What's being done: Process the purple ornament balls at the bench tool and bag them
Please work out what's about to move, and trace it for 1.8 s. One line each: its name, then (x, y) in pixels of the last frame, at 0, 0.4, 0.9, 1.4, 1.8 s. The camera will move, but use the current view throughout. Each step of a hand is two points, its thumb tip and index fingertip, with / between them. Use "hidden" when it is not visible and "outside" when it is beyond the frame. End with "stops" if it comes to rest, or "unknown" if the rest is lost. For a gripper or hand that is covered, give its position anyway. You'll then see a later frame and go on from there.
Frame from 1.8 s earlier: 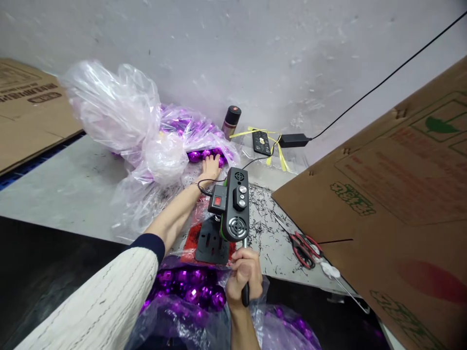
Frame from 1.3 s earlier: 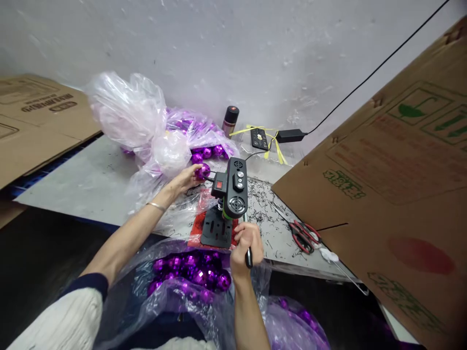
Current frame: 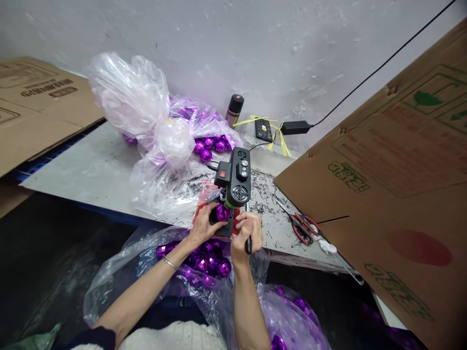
black drill press lever: (248, 242) (243, 243) (242, 242) (245, 240) (254, 232)
purple ornament ball: (223, 212) (223, 213) (223, 212) (223, 210) (211, 241)
left hand: (224, 221)/(219, 205) (224, 221)/(219, 206) (224, 220)/(219, 205) (225, 219)/(220, 204) (212, 250)/(213, 229)
right hand: (248, 222)/(235, 228) (245, 227)/(232, 231) (243, 227)/(232, 230) (249, 224)/(236, 230) (237, 217)/(247, 210)

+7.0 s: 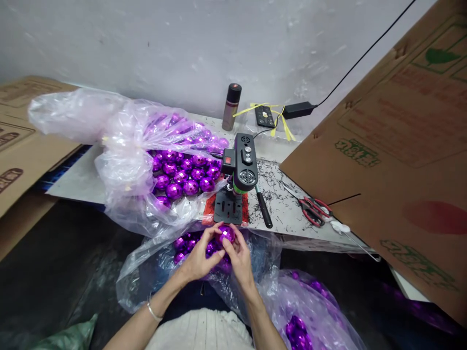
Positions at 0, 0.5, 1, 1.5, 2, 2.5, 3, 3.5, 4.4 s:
black drill press lever: (264, 209) (264, 209) (264, 209) (264, 209) (264, 221) (255, 227) (254, 227) (269, 217) (262, 221)
purple ornament ball: (225, 235) (220, 210) (225, 202) (230, 201) (231, 201) (232, 202) (233, 202) (228, 205) hidden
left hand: (222, 247)/(222, 233) (223, 211)/(217, 204) (231, 208)/(223, 195) (237, 208)/(229, 193) (239, 210)/(231, 194) (238, 209)/(232, 195) (238, 210)/(231, 194) (234, 216)/(227, 198) (210, 192)/(205, 175)
right hand: (224, 237)/(228, 224) (228, 240)/(234, 222) (233, 247)/(231, 233) (261, 238)/(266, 222) (251, 212)/(244, 209) (253, 216)/(242, 220) (254, 215)/(244, 220) (263, 197)/(251, 213) (260, 202)/(248, 215)

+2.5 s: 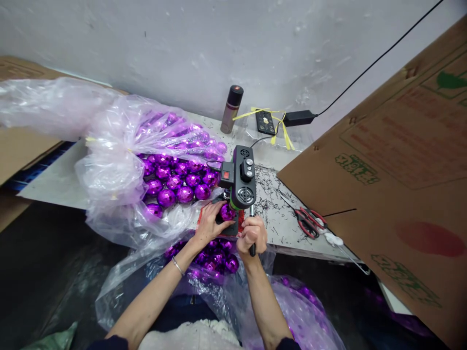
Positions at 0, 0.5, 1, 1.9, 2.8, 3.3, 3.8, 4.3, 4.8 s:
black drill press lever: (252, 245) (251, 245) (269, 239) (261, 242) (266, 242) (266, 243) (252, 245) (250, 245) (258, 245)
purple ornament ball: (202, 192) (202, 192) (202, 192) (199, 196) (221, 209) (227, 210) stops
left hand: (233, 219)/(227, 203) (233, 219)/(227, 202) (228, 225)/(222, 206) (205, 201)/(201, 183) (226, 218)/(223, 201) (232, 220)/(227, 201) stops
right hand: (251, 233)/(239, 235) (252, 232)/(240, 236) (263, 217)/(249, 232) (259, 222)/(245, 234) (263, 219)/(247, 230) (260, 221)/(246, 230) (251, 230)/(238, 234) (251, 231)/(239, 234) (259, 224)/(245, 232)

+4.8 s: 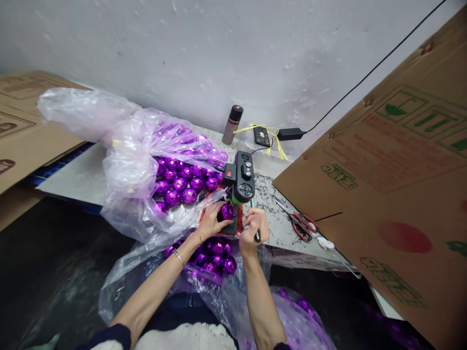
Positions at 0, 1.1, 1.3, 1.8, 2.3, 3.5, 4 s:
black drill press lever: (256, 233) (256, 232) (257, 233) (266, 224) (265, 226) (250, 237) (248, 236)
purple ornament ball: (190, 196) (198, 198) (206, 204) (215, 208) (226, 210) stops
left hand: (232, 220)/(228, 202) (202, 198)/(196, 188) (201, 199)/(206, 200) (218, 209)/(212, 199) (229, 218)/(223, 206) stops
right hand: (257, 216)/(245, 224) (257, 216)/(243, 226) (257, 215)/(244, 226) (264, 202)/(252, 217) (262, 206)/(249, 219) (249, 222)/(238, 227) (248, 225)/(237, 228)

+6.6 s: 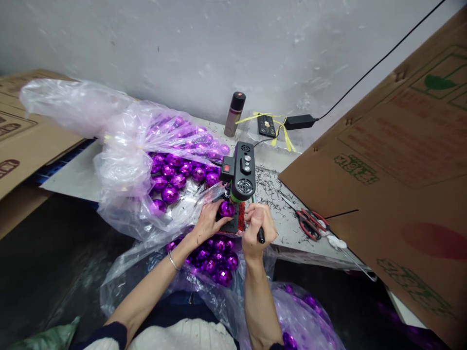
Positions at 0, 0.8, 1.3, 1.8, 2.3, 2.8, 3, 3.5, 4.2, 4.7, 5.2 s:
black drill press lever: (260, 232) (250, 238) (248, 238) (247, 237) (253, 236) stops
purple ornament ball: (227, 208) (227, 208) (228, 208) (227, 207) (215, 239) hidden hidden hidden hidden hidden hidden
purple ornament ball: (198, 174) (198, 174) (198, 174) (198, 174) (198, 174) (200, 173) (196, 177) (221, 203) stops
left hand: (231, 218)/(226, 202) (231, 218)/(227, 201) (231, 217)/(226, 201) (232, 217)/(227, 201) (210, 219)/(207, 201) (204, 178)/(203, 166) (202, 182)/(196, 168) (225, 211)/(221, 192) stops
right hand: (257, 212)/(244, 223) (249, 222)/(237, 227) (249, 223)/(237, 227) (250, 224)/(237, 229) (254, 218)/(240, 227) stops

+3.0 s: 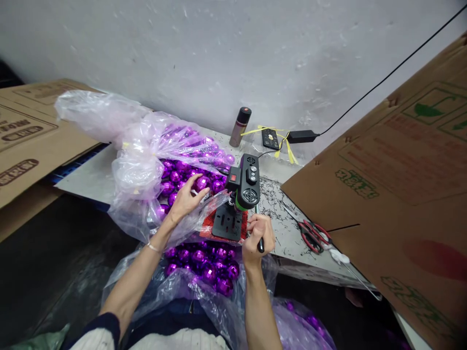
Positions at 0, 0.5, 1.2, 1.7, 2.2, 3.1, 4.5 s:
purple ornament ball: (202, 184) (226, 210) stops
left hand: (207, 189)/(202, 176) (229, 218)/(225, 200) stops

